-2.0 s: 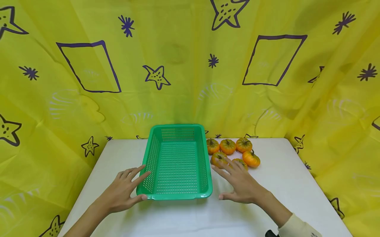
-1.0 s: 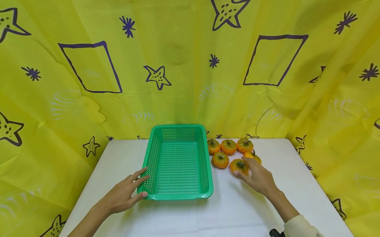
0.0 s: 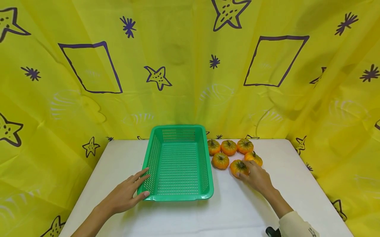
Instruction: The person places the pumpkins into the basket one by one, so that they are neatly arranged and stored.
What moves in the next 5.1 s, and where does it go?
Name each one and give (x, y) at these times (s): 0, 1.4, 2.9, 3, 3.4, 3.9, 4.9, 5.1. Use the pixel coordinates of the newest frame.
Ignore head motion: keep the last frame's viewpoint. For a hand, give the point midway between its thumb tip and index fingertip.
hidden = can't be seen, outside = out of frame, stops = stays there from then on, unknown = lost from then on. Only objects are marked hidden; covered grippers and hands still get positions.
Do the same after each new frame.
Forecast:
small orange pumpkin: (239, 169) (238, 169) (235, 159) (234, 158) (228, 153) (221, 152) (211, 147) (209, 146)
right hand: (244, 169) (242, 168) (239, 157) (238, 155) (233, 152) (225, 151) (215, 145) (214, 145)

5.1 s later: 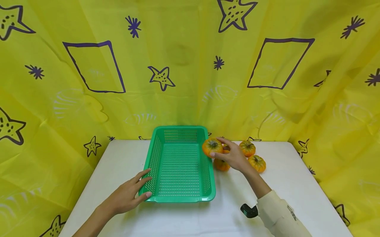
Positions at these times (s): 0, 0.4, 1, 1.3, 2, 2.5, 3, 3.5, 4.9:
small orange pumpkin: (212, 147) (209, 146) (200, 142) (196, 140) (187, 138) (183, 139) (179, 142) (177, 144) (176, 151)
right hand: (216, 146) (212, 145) (204, 140) (200, 138) (191, 135) (186, 137) (182, 140) (180, 142) (181, 150)

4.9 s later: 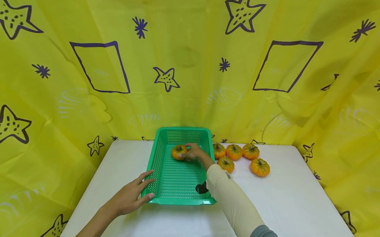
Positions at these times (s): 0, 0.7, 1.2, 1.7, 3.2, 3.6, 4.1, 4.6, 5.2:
right hand: (184, 151) (182, 150) (183, 148) (182, 149) (193, 138) (204, 139) (220, 145) (240, 151) (259, 153)

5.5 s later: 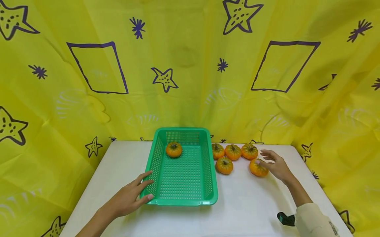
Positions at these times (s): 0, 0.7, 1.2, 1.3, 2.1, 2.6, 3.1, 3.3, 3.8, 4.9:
small orange pumpkin: (259, 168) (259, 167) (259, 167) (259, 167) (257, 165) (250, 157) (242, 152) (238, 151) (231, 150) (217, 145)
right hand: (262, 156) (260, 164) (260, 165) (260, 165) (259, 161) (253, 154) (244, 150) (241, 149) (232, 146) (218, 143)

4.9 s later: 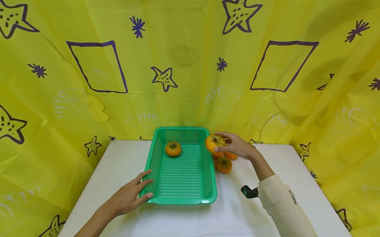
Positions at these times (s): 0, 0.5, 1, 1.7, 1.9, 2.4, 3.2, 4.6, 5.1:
small orange pumpkin: (216, 144) (206, 141) (199, 141) (187, 145) (184, 146) (179, 148) (175, 157) (173, 163) (173, 164)
right hand: (217, 142) (208, 139) (200, 139) (189, 142) (186, 143) (181, 145) (178, 154) (177, 162) (178, 163)

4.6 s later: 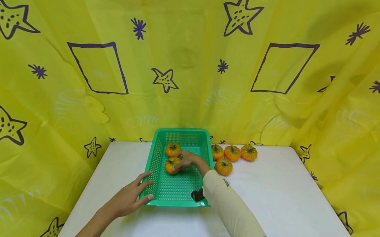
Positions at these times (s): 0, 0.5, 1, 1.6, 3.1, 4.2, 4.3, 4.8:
right hand: (177, 164) (178, 165) (177, 165) (178, 164) (211, 140) (231, 163) stops

